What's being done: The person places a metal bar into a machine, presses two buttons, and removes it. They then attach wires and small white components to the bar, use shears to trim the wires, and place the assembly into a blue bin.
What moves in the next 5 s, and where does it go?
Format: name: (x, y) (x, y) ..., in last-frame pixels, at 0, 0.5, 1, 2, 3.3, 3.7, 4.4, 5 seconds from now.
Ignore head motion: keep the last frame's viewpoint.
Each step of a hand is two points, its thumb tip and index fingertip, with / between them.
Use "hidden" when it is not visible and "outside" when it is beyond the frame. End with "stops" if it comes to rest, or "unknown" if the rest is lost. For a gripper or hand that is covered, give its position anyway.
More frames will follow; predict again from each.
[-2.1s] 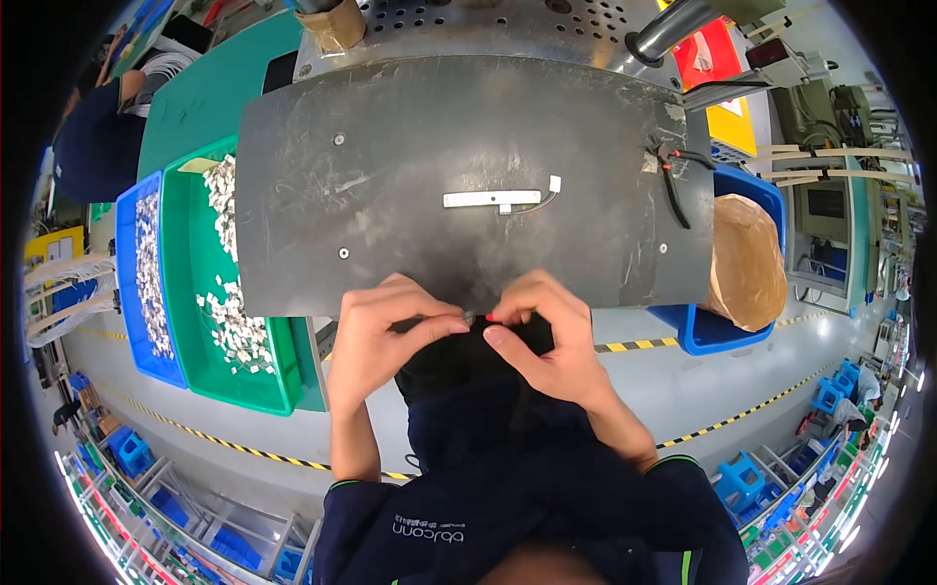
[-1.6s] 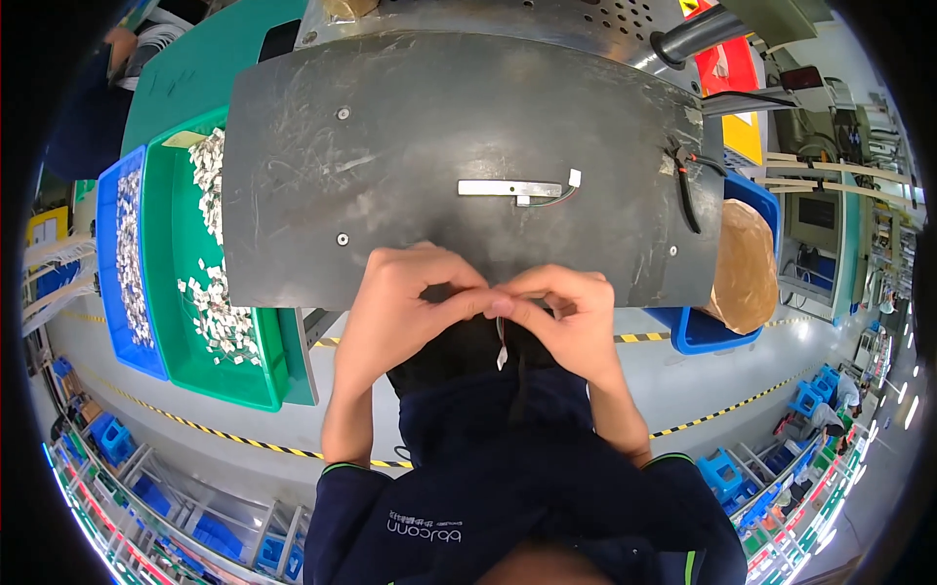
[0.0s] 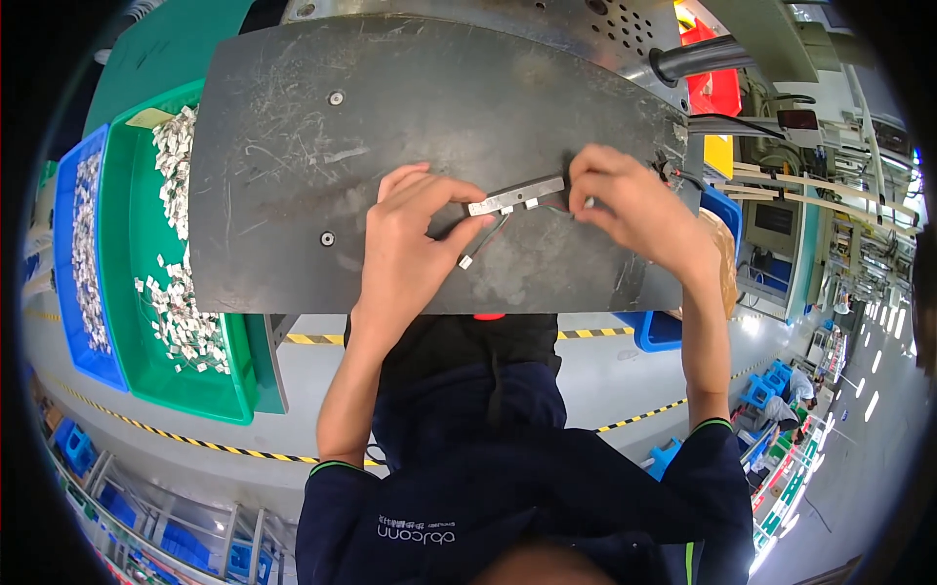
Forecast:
flat metal bar: (517, 195) (503, 187) (497, 191) (512, 150) (518, 69) stops
wire with white connectors: (559, 209) (600, 190) (564, 198) hidden (539, 83) (543, 82) (546, 83) (550, 87)
wire with white connectors: (486, 235) (491, 227) (484, 215) hidden (493, 79) (503, 78) (493, 76) (487, 77)
left hand: (486, 213)/(473, 199) (486, 206)/(479, 195) (484, 206)/(474, 196) (496, 158)/(498, 139) (488, 90)/(483, 79) (494, 85)/(485, 77) (480, 77)/(473, 70) (471, 75)/(465, 65)
right hand: (586, 216)/(584, 206) (566, 198)/(564, 190) (538, 188)/(537, 184) (522, 162)/(520, 139) (524, 97)/(534, 85) (531, 91)/(539, 84) (546, 92)/(554, 86) (549, 94)/(563, 82)

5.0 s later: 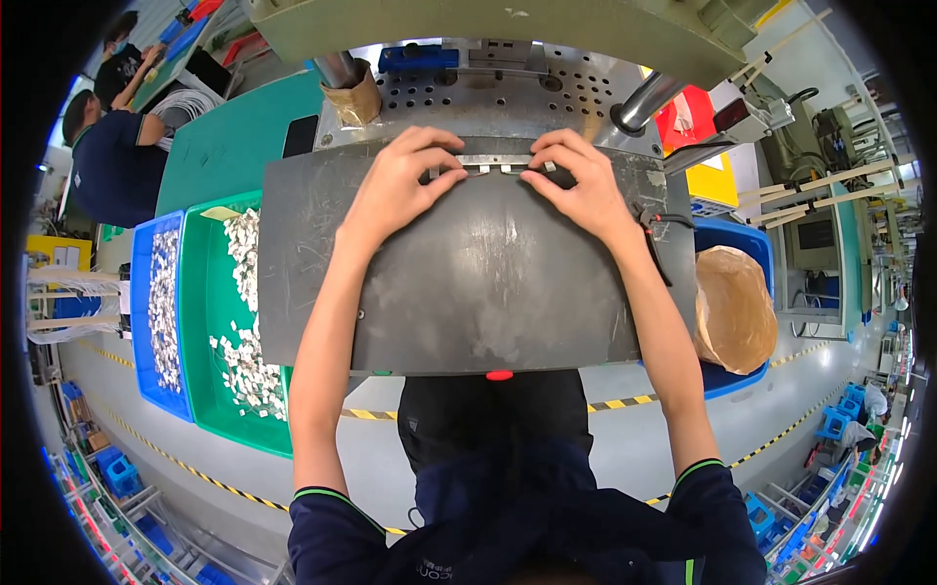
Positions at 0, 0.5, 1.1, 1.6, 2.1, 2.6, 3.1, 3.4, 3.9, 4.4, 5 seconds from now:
left hand: (459, 175)/(453, 168) (473, 173)/(469, 159) (459, 168)/(459, 161) (460, 173)/(457, 161) (476, 179)/(476, 169) (481, 194)/(474, 188) (482, 190)/(475, 178) (483, 183)/(473, 175) (481, 185)/(475, 176) (485, 188)/(481, 181) (486, 191)/(483, 164)
right hand: (527, 177)/(538, 163) (517, 153)/(514, 140) (511, 169)/(512, 154) (518, 171)/(513, 157) (514, 182)/(519, 172) (516, 195)/(520, 187) (516, 186)/(521, 182) (514, 185)/(522, 175) (514, 187)/(520, 180) (521, 189)/(527, 183) (510, 106)/(537, 51)

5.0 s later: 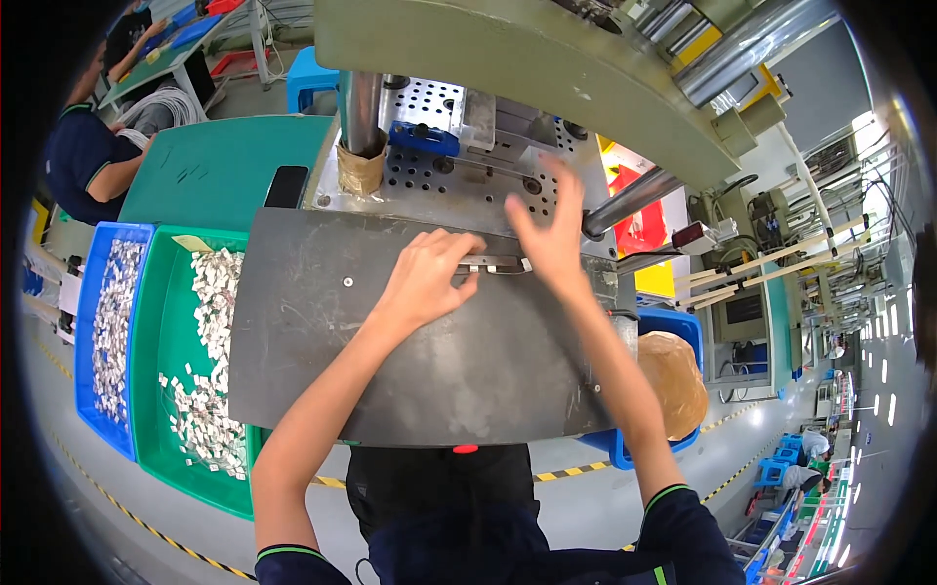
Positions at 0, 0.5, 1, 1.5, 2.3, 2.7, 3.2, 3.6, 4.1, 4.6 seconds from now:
flat metal bar: (486, 260) (499, 257) (496, 259) (496, 259) (496, 259) (496, 259) (496, 259) (496, 259) (491, 255) (500, 291)
wire with white connectors: (511, 272) (526, 271) (523, 272) (523, 272) (523, 272) (523, 272) (523, 272) (523, 272) (502, 267) (514, 304)
wire with white connectors: (464, 272) (471, 270) (464, 271) (464, 271) (464, 271) (464, 271) (464, 271) (464, 271) (473, 265) (483, 298)
steel mold top block: (512, 120) (532, 122) (502, 360) (545, 342) (589, 262) stops
grooved steel mold base: (512, 140) (529, 141) (478, 364) (484, 347) (495, 311) stops
flat metal bar: hidden hidden hidden (477, 340) (488, 317) (487, 294) (494, 330) (486, 371) stops
wire with white connectors: hidden hidden hidden hidden hidden (464, 305) (460, 326) (464, 389) (453, 383) (453, 383)
wire with white connectors: hidden hidden hidden hidden hidden (515, 310) (538, 333) (518, 378) stops
left hand: (470, 277)/(473, 253) (484, 270)/(483, 229) (459, 407)/(477, 356) (455, 374)/(460, 334) (435, 332)/(460, 306) (437, 311)/(465, 288) (450, 317)/(457, 313) (447, 381)/(455, 358) (454, 261)/(463, 251) (465, 293)/(482, 279)
right hand: (507, 203)/(542, 157) (513, 113)/(535, 91) (485, 386)/(495, 329) (520, 368)/(545, 314) (520, 327)/(505, 308) (514, 307)/(509, 288) (541, 321)/(522, 320) (520, 377)/(518, 357) (513, 268)/(512, 252) (519, 306)/(508, 288)

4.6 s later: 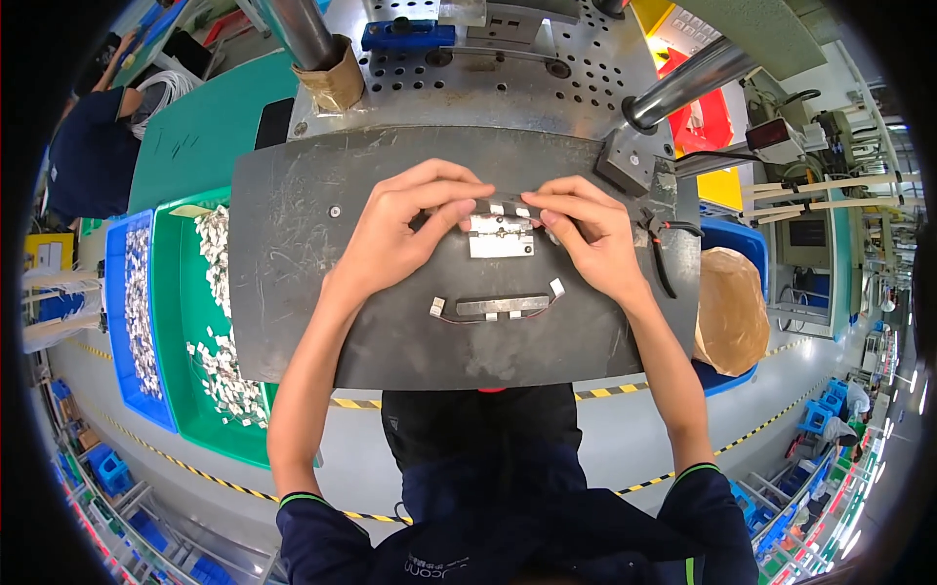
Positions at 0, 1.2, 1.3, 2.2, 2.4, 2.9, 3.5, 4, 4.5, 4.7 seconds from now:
wire with white connectors: (531, 216) (554, 218) (554, 220) (542, 229) stops
wire with white connectors: (486, 214) (442, 225) (441, 225) hidden hidden (453, 230) stops
steel mold top block: (627, 161) (627, 161) (627, 161) (627, 161) (615, 160) (601, 234) (597, 234) (613, 246) (587, 287) (554, 346)
black and orange shears: (663, 244) (663, 244) (663, 244) (663, 244) (666, 243) (656, 263) (748, 290) (740, 320) (638, 310) (720, 287)
left hand: (467, 208)/(487, 189) (463, 224)/(481, 188) (463, 230)/(478, 205) (545, 194)/(563, 162) (600, 176)/(623, 132) (579, 258)/(596, 207) (577, 255)/(591, 205) (615, 280)/(587, 225) (588, 319)/(573, 261) (541, 357)/(544, 312)
right hand: (542, 217)/(524, 197) (529, 219)/(517, 189) (525, 232)/(512, 209) (636, 250)/(659, 206) (638, 247)/(652, 223) (626, 268)/(645, 276) (735, 295)/(723, 298) (733, 327)/(707, 319) (606, 311)/(606, 328) (708, 291)/(697, 307)

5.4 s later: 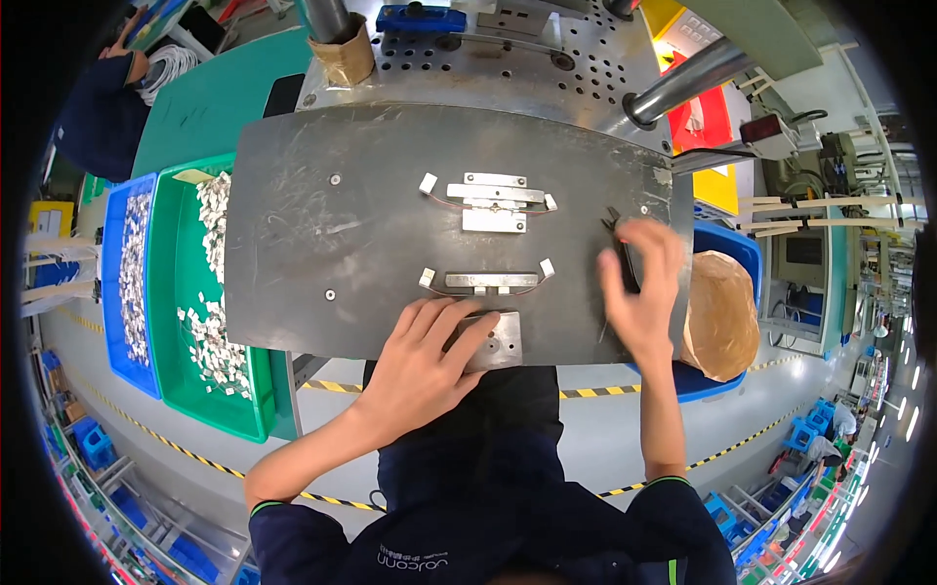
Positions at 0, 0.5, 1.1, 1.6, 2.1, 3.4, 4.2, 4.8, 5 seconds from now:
steel mold top block: (493, 339) (504, 282) (494, 198) (533, 18) (528, 12) outside hidden hidden hidden
grooved steel mold base: (495, 205) (495, 205) (495, 228) (531, 36) (524, 33) (504, 9) hidden hidden hidden
left hand: (477, 368)/(492, 320) (484, 316)/(497, 253) (475, 235)/(487, 153) (522, 56)/outside (493, 32)/(491, 4) (445, 207)/(455, 191) (342, 352)/(343, 363) (445, 295)/(445, 289) (449, 295)/(449, 287)
right hand: (606, 258)/(619, 236) (526, 326)/(515, 281) (500, 235)/(511, 153) (538, 67)/(552, 15) (544, 19)/outside (543, 70)/(546, 51) (589, 354)/(584, 361) (506, 300)/(510, 293) (508, 292)/(510, 287)

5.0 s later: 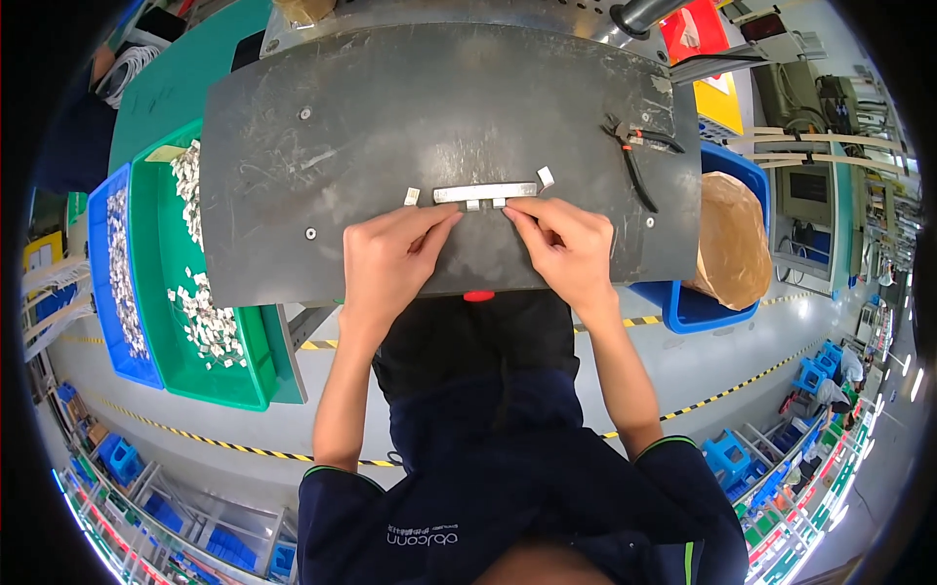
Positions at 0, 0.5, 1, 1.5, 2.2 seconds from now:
wire with white connectors: (441, 209) (473, 245) (117, 297) hidden hidden
wire with white connectors: (530, 197) (498, 231) (116, 297) hidden hidden
left hand: (447, 217)/(447, 209) (468, 258)/(462, 246) (119, 316)/(120, 304) (218, 305)/(206, 297) (183, 317)/(188, 314)
right hand: (511, 210)/(513, 203) (495, 250)/(496, 250) (494, 214)/(490, 206) (462, 218)/(460, 214) (471, 223)/(467, 217)

